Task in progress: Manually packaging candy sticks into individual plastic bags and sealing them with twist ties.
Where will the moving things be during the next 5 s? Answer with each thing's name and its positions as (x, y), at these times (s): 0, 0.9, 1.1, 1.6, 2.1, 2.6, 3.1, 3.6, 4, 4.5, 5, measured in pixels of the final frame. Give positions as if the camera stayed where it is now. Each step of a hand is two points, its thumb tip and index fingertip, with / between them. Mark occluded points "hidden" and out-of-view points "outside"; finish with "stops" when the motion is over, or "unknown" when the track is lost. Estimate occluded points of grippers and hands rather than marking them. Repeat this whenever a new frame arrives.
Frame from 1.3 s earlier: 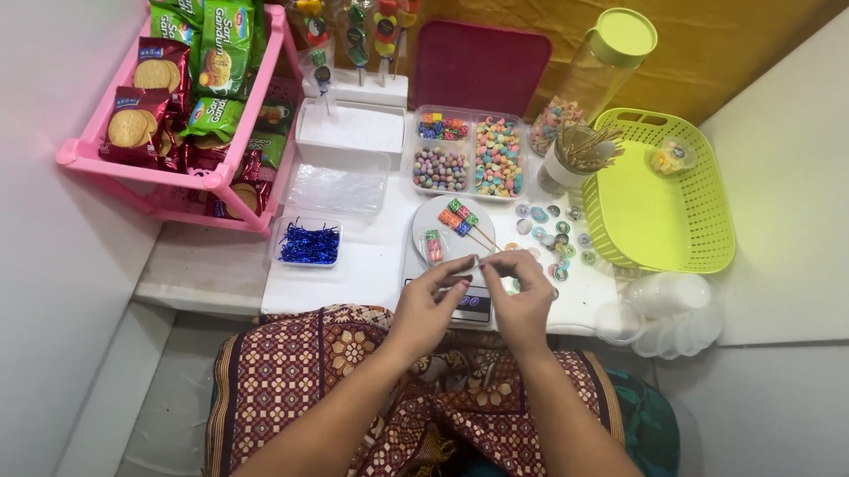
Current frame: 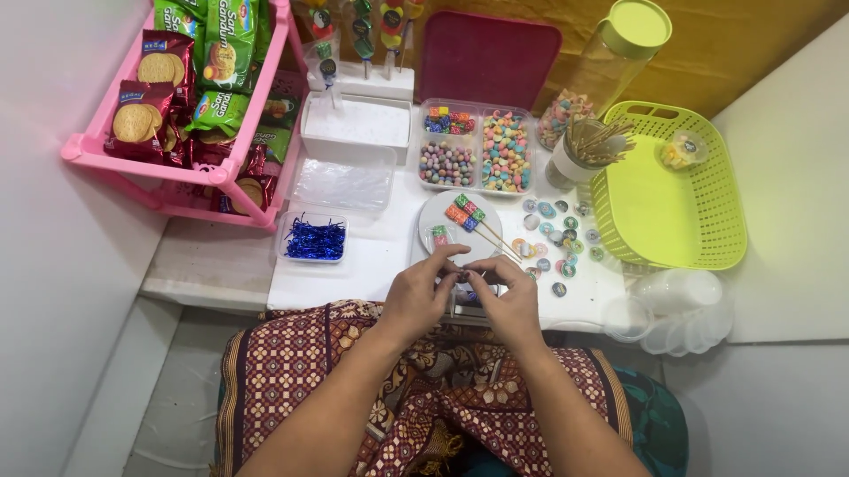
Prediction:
candy stick in clear plastic bag: (440, 241) (440, 241) (440, 241) (440, 241) (440, 241) (440, 241) (442, 252) (470, 269) (474, 266) (469, 271) (468, 272)
left hand: (451, 278)/(463, 251) (457, 278)/(448, 242) (457, 274)/(450, 243) (451, 275)/(441, 221) (453, 277)/(444, 222) (432, 255)/(423, 231) (438, 275)/(423, 259) (461, 296)/(458, 266) (473, 299)/(471, 270) (473, 281)/(473, 277) (467, 272)/(471, 279)
right hand: (468, 275)/(466, 268) (467, 277)/(469, 273) (469, 277)/(470, 275) (468, 276)/(467, 273) (470, 272)/(468, 271) (472, 273)/(470, 272) (474, 273)/(471, 272) (488, 264)/(485, 264) (483, 265)/(485, 267) (480, 265)/(480, 268) (468, 267)/(471, 259)

